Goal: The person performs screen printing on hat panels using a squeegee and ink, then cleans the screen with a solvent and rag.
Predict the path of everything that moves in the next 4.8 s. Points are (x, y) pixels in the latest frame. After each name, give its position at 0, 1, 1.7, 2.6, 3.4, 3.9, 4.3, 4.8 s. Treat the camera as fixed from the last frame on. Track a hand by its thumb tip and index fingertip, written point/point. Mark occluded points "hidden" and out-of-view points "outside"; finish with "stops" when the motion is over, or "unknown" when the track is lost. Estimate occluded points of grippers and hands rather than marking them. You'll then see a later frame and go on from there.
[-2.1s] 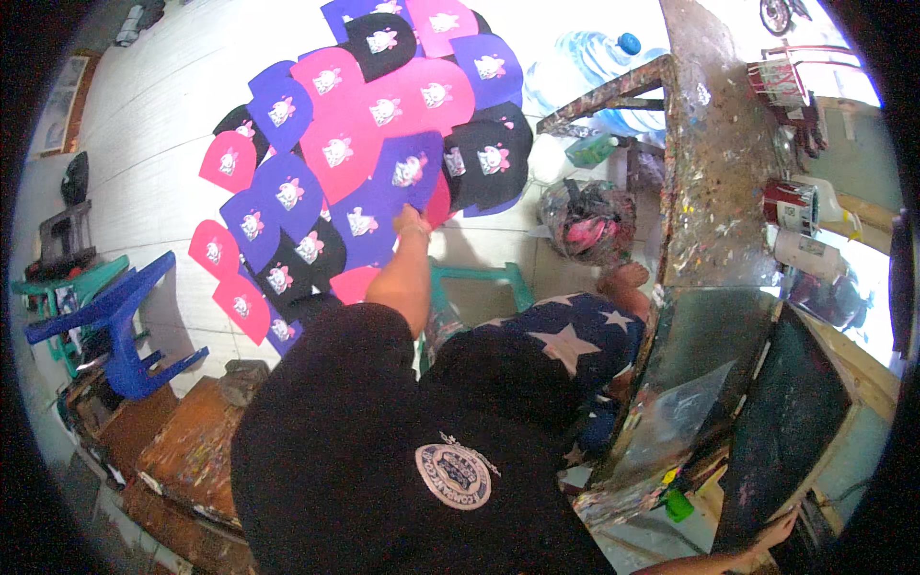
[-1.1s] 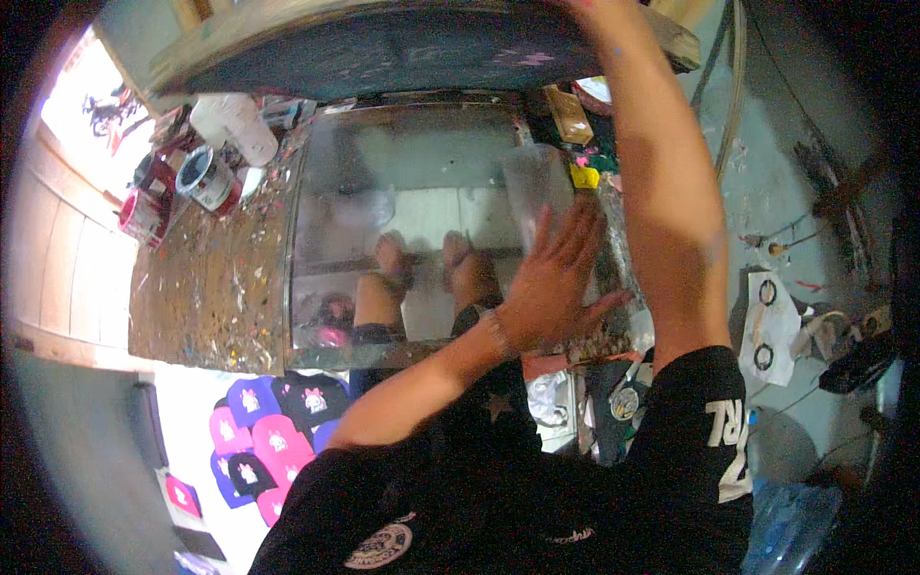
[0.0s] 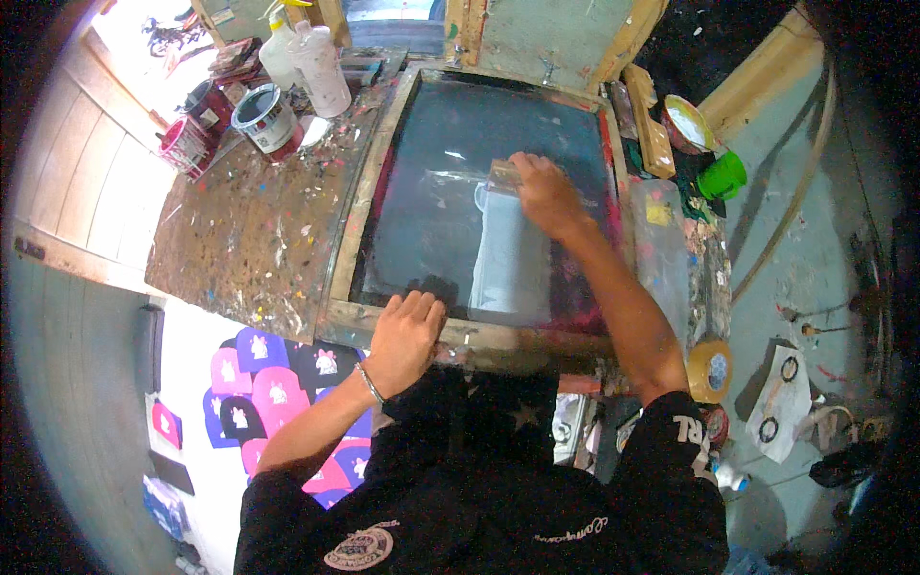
small wooden squeegee: (509, 175) (516, 222) (526, 283) (498, 274) (480, 290) stops
tub of gray ink: (267, 119) (267, 119) (267, 119) (267, 119) (267, 119) (267, 119) (266, 128) (299, 209)
ink-coated metal spoon: hidden hidden hidden hidden hidden (269, 99) (284, 136) (316, 206)
left hand: (432, 347)/(439, 315) (432, 339)/(435, 313) (432, 339)/(434, 319) (441, 348)/(437, 318) (435, 344)/(431, 322) (289, 148)/(230, 152) (289, 149)/(262, 141) (334, 248)/(302, 223)
right hand: (521, 180)/(516, 163) (535, 233)/(529, 216) (533, 294)/(534, 262) (505, 284)/(510, 255) (489, 300)/(487, 277) (484, 300)/(490, 277) (482, 302)/(486, 283) (468, 279)/(474, 283)

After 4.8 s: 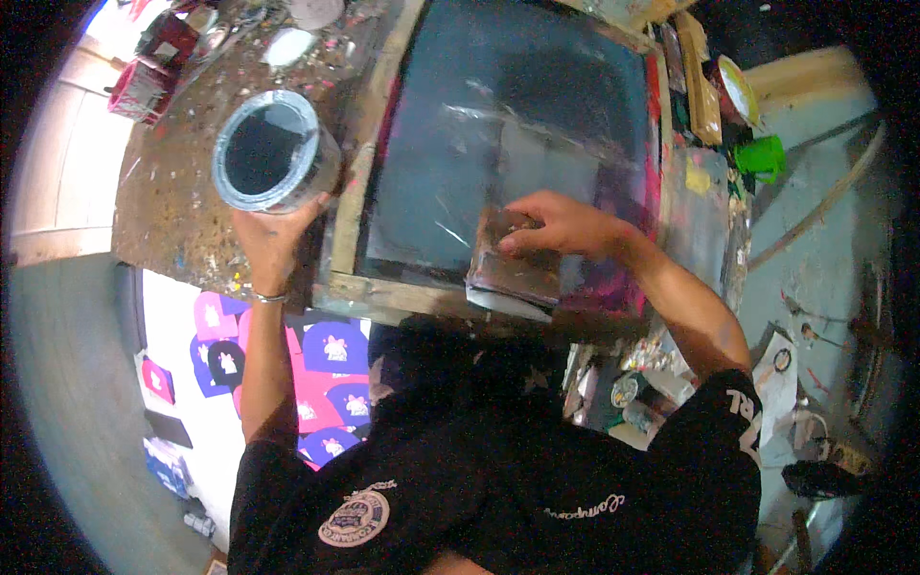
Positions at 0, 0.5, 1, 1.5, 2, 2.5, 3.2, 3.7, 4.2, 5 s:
small wooden squeegee: (515, 262) (261, 66) (275, 68) (274, 78) (280, 79) (283, 78) (291, 77) (293, 76) (295, 79) (284, 73)
ink-coated metal spoon: (299, 152) (287, 162) (251, 175) (202, 196) (222, 198) (209, 206) (159, 229) (203, 214) (159, 217) (183, 222)
left hand: (324, 199)/(281, 168) (317, 206)/(251, 152) (327, 148)/(306, 140) (233, 178)/(239, 188) (208, 216)/(197, 205) (206, 246)/(200, 235) (196, 267)/(187, 268) (228, 274)/(219, 268) (175, 258)/(172, 255) (193, 277)/(191, 272)
right hand: (500, 248)/(500, 245) (265, 23)/(268, 38) (272, 47)/(276, 40) (269, 58)/(277, 46) (274, 66)/(281, 41) (278, 66)/(281, 40) (287, 69)/(286, 47) (290, 67)/(290, 45) (294, 68)/(292, 43) (287, 58)/(286, 40)

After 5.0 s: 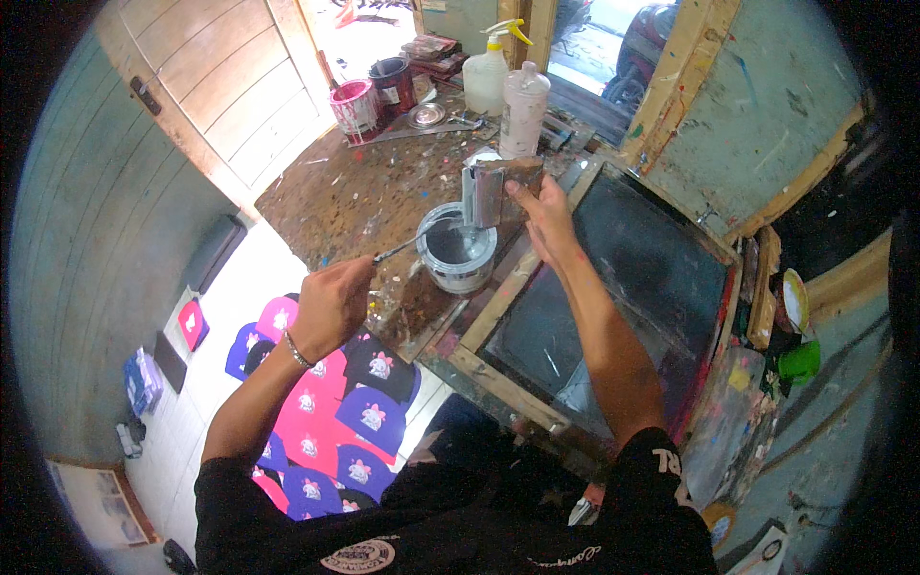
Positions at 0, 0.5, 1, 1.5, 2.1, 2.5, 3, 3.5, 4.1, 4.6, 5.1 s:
small wooden squeegee: (499, 191) (500, 192) (498, 192) (494, 200) (498, 186) (495, 195) (482, 206) (487, 190) (499, 197) (499, 204) (505, 192)
ink-coated metal spoon: (411, 241) (410, 207) (431, 247) (405, 217) (433, 240) (433, 218) (419, 225) (427, 238) (422, 229) (412, 222) (417, 221)
left hand: (364, 279)/(367, 275) (365, 257)/(367, 250) (384, 294)/(386, 288) (363, 258)/(363, 254) (387, 276)/(389, 271) (416, 223)/(402, 226) (393, 230)/(387, 232) (387, 245)/(390, 241) (378, 236)/(374, 237) (365, 224)/(359, 227) (372, 220)/(367, 223)
right hand: (507, 183)/(508, 168) (506, 186)/(507, 169) (506, 186)/(507, 169) (503, 190)/(503, 169) (509, 173)/(511, 157) (497, 186)/(506, 176) (484, 197)/(493, 191) (492, 180)/(498, 176) (501, 203)/(511, 175) (500, 218)/(506, 189) (507, 199)/(515, 177)

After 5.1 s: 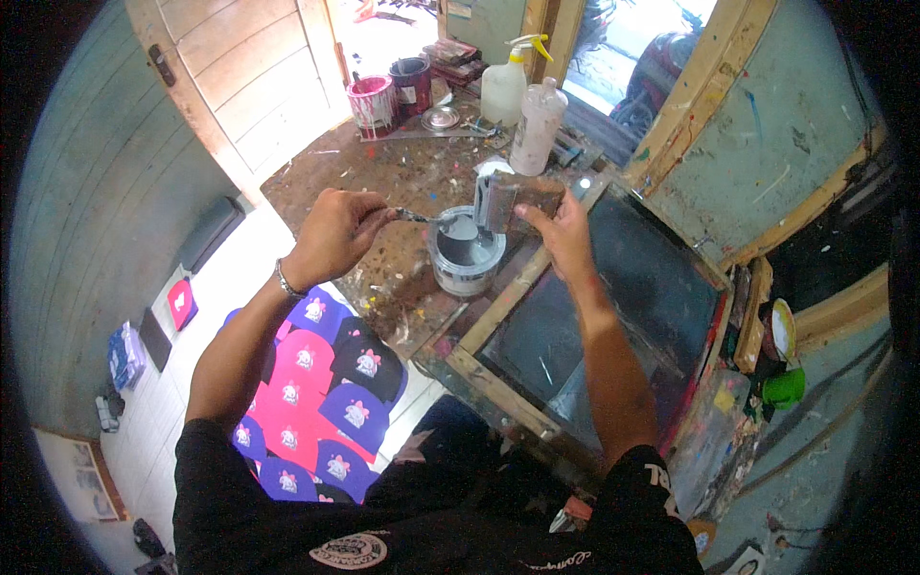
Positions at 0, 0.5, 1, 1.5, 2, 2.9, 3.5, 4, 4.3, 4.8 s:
small wooden squeegee: (516, 201) (499, 214) (497, 212) (503, 194) (509, 200) (499, 205) (503, 208) (501, 207) (506, 203) (513, 196)
ink-coated metal spoon: (430, 220) (424, 205) (422, 210) (438, 230) (429, 247) (426, 240) (420, 226) (417, 228) (424, 228) (426, 228)
left hand: (386, 215)/(379, 218) (382, 208)/(375, 213) (381, 214)/(374, 219) (395, 234)/(389, 235) (390, 258)/(400, 245) (377, 235)/(381, 237) (366, 220)/(372, 224) (366, 216)/(370, 221) (373, 215)/(376, 221) (378, 219)/(381, 223)
right hand: (517, 208)/(527, 187) (509, 200)/(505, 193) (508, 198)/(503, 191) (511, 187)/(514, 177) (515, 196)/(519, 183) (503, 212)/(506, 181) (507, 218)/(510, 186) (508, 217)/(507, 186) (512, 211)/(512, 180) (524, 199)/(525, 169)

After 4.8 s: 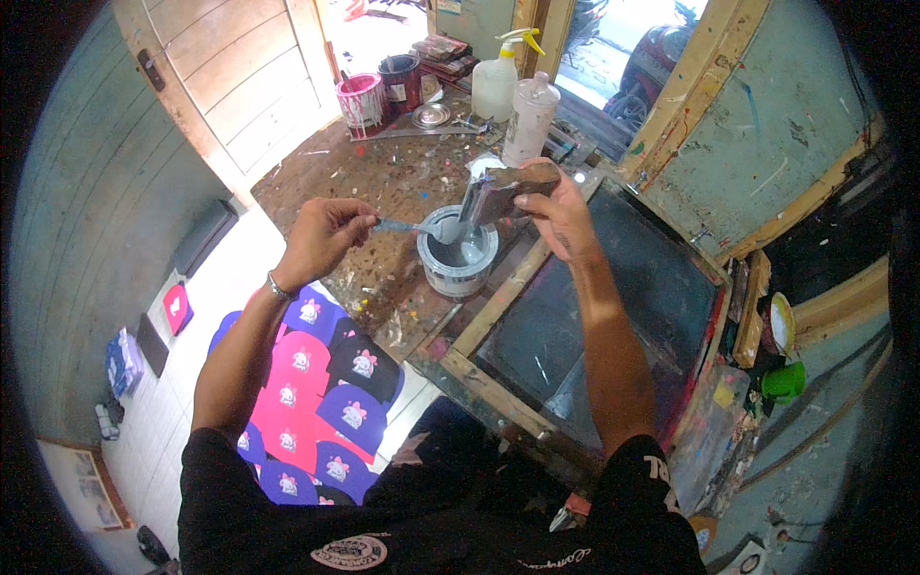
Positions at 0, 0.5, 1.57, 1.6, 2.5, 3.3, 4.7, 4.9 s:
small wooden squeegee: (506, 193) (507, 205) (489, 187) (484, 181) (450, 146) (474, 146) stops
tub of gray ink: (457, 252) (457, 252) (447, 202) (446, 199) (448, 174) (458, 185) stops
ink-coated metal spoon: (417, 227) (441, 237) (456, 196) (453, 191) hidden hidden hidden hidden
ink-smeared clear tape film: (571, 384) (571, 384) (571, 384) (571, 384) (571, 384) (571, 384) (618, 373) (615, 377)
left hand: (367, 219)/(370, 224) (409, 219)/(407, 225) (467, 241)/(437, 185) (463, 235)/(435, 181) (461, 211)/(441, 158) (358, 243)/(354, 226) (568, 344)/(575, 338) (571, 356)/(578, 353)
right hand: (517, 196)/(518, 165) (519, 193)/(516, 185) (499, 171)/(496, 168) (497, 165)/(494, 162) (453, 131)/(452, 112) (413, 91)/(431, 91) (661, 364)/(661, 361) (657, 368)/(656, 365)

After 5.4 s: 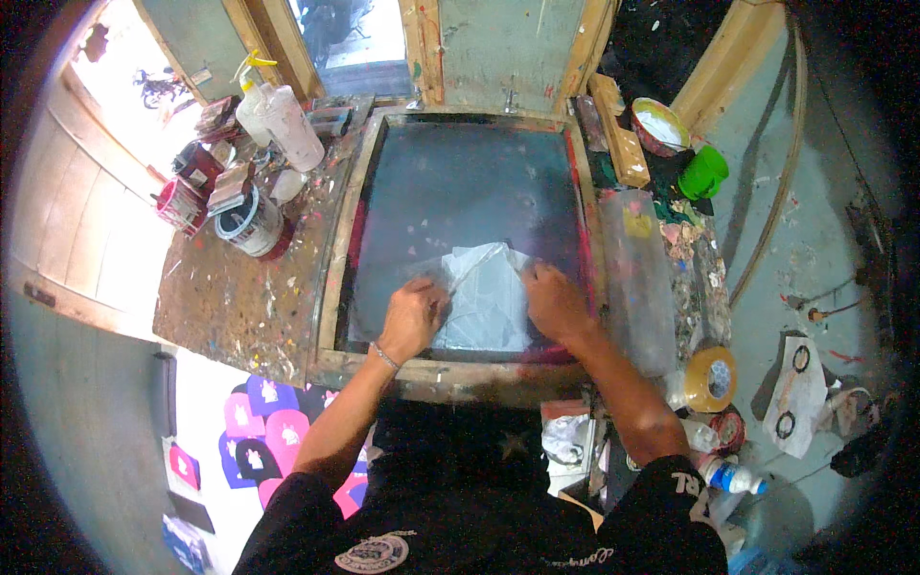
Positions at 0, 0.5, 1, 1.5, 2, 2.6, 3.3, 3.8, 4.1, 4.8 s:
wooden screen printing frame: (466, 241) (466, 241) (466, 241) (466, 241) (465, 246) (473, 238) (465, 242) (470, 248) (459, 273) (459, 273)
ink-smeared clear tape film: (484, 292) (473, 317) (464, 322) (469, 333) (534, 320) (399, 317) (573, 320) (586, 248) (335, 305) (138, 409)
left hand: (439, 304)/(445, 297) (437, 338)/(437, 334) (442, 337)/(448, 334) (442, 380)/(426, 332) (409, 378)/(387, 326) (415, 377)/(388, 332) (410, 374)/(379, 329) (413, 373)/(385, 328) (372, 353)/(353, 311) (277, 354)/(285, 342)
right hand: (536, 289)/(533, 282) (526, 370)/(523, 361) (456, 349)/(459, 341) (511, 354)/(520, 347) (596, 303)/(606, 300) (418, 275)/(427, 267) (638, 267)/(650, 269) (693, 154)/(699, 157) (619, 16)/(649, 17) (148, 149)/(168, 119)

